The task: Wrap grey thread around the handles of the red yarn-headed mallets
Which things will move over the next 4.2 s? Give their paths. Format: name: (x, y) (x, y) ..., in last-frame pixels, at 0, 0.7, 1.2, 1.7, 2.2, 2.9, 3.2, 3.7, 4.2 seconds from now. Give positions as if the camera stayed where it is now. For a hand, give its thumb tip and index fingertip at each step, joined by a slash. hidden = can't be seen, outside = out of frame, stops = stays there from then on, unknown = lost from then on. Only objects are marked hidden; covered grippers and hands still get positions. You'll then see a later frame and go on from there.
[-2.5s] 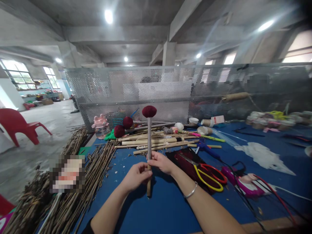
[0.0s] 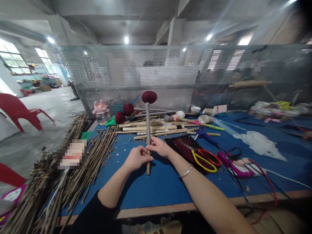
red yarn-headed mallet with grey-wrapped handle: (148, 129) (151, 129) (149, 129) (147, 128) (147, 127) (146, 126) (145, 126) (139, 119) (128, 117)
right hand: (146, 147)/(147, 144) (146, 149)/(148, 144) (145, 148)/(146, 144) (145, 147)/(146, 143) (145, 147)/(146, 143) (145, 148)/(145, 145) (144, 147)/(143, 144) (147, 147)/(148, 140) (165, 110)/(162, 113)

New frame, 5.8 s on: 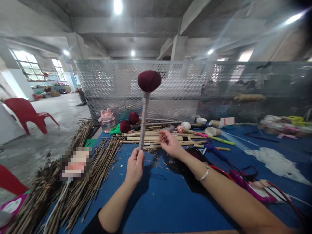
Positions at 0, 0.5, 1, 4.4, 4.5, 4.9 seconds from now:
red yarn-headed mallet with grey-wrapped handle: hidden (118, 115) (97, 97) hidden (140, 123) (156, 114)
right hand: (163, 145)/(156, 139) (170, 129)/(166, 125) (168, 128)/(168, 131) (179, 116)/(180, 117) (179, 122)/(182, 121) (164, 157)/(161, 162)

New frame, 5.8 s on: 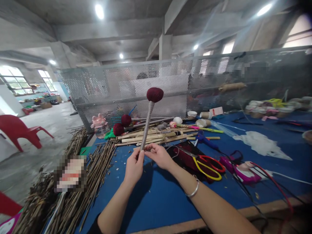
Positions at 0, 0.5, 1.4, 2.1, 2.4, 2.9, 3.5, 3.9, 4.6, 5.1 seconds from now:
red yarn-headed mallet with grey-wrapped handle: (147, 125) (143, 130) (146, 128) (152, 127) (150, 129) (152, 129) (147, 134) (149, 133) (157, 128) (158, 128)
left hand: (144, 151)/(146, 151) (142, 150)/(143, 155) (145, 152)/(147, 158) (148, 154)/(148, 158) (152, 158)/(149, 157) (153, 159)/(151, 159) (153, 168)/(150, 163) (153, 169)/(150, 163) (153, 167)/(152, 167) (151, 166)/(151, 163)
right hand: (145, 152)/(145, 152) (146, 151)/(146, 155) (147, 152)/(147, 151) (148, 153)/(146, 153) (147, 154)/(146, 153) (147, 155)/(147, 154) (145, 158)/(146, 155) (146, 159)/(147, 155) (148, 158)/(149, 155) (148, 159)/(148, 157)

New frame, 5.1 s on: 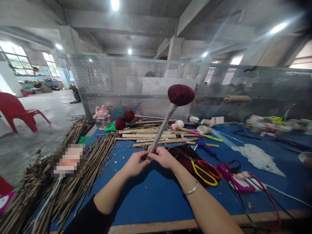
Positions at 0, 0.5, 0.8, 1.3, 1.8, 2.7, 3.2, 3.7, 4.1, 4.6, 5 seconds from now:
red yarn-headed mallet with grey-wrapped handle: (163, 127) (166, 129) (166, 130) (159, 126) (153, 127) (155, 132) (159, 127) (154, 127) (165, 128) (158, 126) (157, 126)

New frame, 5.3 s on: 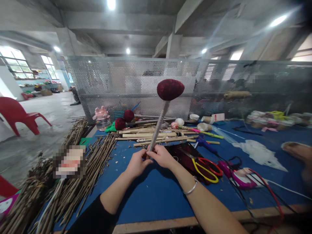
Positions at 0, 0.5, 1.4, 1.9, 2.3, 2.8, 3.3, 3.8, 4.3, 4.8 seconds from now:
red yarn-headed mallet with grey-wrapped handle: (158, 125) (158, 125) (154, 125) (156, 126) (151, 126) (152, 126) (152, 126) (154, 126) (151, 127) (146, 130)

